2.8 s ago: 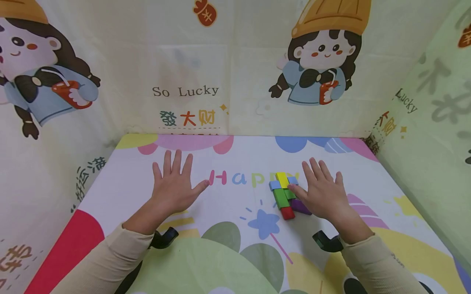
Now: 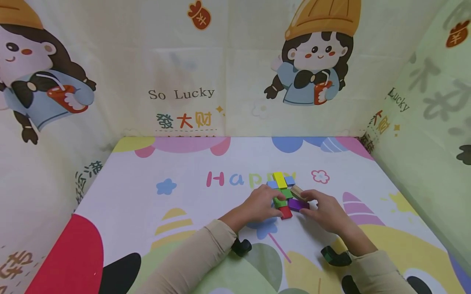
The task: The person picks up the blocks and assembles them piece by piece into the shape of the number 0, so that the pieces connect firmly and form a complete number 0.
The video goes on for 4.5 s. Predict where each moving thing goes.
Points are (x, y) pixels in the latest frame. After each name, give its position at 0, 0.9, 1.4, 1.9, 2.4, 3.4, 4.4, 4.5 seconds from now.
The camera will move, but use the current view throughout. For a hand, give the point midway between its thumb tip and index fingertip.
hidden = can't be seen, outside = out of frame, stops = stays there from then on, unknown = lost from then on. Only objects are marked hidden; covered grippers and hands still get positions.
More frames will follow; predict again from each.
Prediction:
purple rectangular block: (297, 205) (297, 206) (297, 206) (297, 205) (297, 205) (299, 214) (297, 228) (297, 229)
left hand: (286, 211) (286, 216) (288, 218) (287, 220) (288, 223) (281, 220) stops
right hand: (301, 204) (300, 207) (300, 207) (300, 207) (300, 208) (301, 217) (300, 230) (300, 231)

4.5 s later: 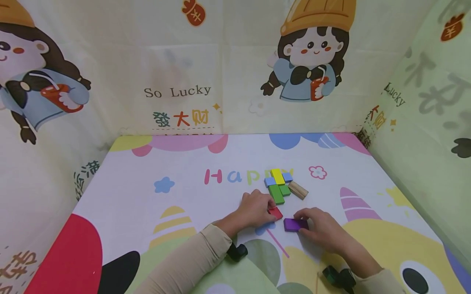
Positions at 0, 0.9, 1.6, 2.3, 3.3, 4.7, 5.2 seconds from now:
red cube block: (275, 213) (279, 216) (280, 217) (281, 220) stops
left hand: (276, 216) (280, 219) (280, 220) (281, 223) (289, 228) stops
right hand: (298, 227) (297, 230) (297, 230) (298, 233) (297, 213) (289, 191) (289, 192)

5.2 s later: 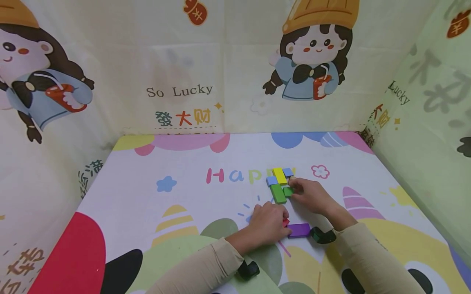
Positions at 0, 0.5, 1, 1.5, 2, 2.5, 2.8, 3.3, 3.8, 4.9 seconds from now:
small green cube block: (288, 192) (294, 196) (301, 202) (306, 208) (308, 214) (308, 216) stops
right hand: (291, 191) (298, 196) (305, 204) (310, 210) (313, 217) (313, 220) (313, 222) (312, 222) (311, 211) (300, 183)

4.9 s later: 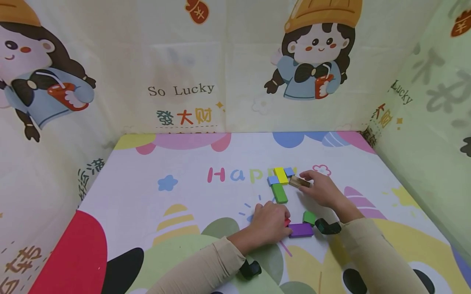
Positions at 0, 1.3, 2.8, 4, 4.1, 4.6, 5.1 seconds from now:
natural wood rectangular block: (300, 183) (301, 185) (302, 189) (302, 196) (302, 197) stops
right hand: (301, 183) (301, 184) (303, 189) (303, 199) stops

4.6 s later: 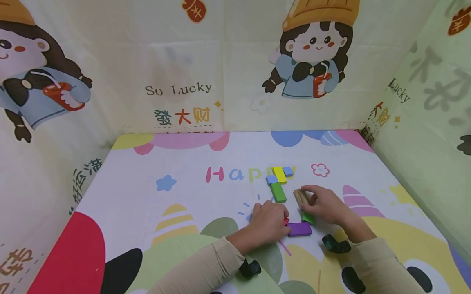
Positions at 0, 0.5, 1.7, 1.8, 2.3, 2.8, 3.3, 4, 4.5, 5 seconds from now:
right hand: (302, 200) (302, 201) (302, 200) (302, 199) (303, 199) (302, 196) (295, 182) (290, 171) (288, 171) (291, 174)

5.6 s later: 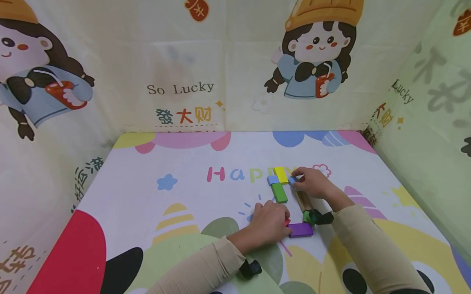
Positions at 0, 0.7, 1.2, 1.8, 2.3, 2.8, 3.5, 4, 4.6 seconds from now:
left hand: (292, 229) (292, 229) (292, 229) (292, 229) (291, 229) (291, 229) (291, 225) (283, 198) (280, 193)
right hand: (293, 182) (294, 184) (294, 186) (294, 186) (298, 187) (300, 196) (307, 211) stops

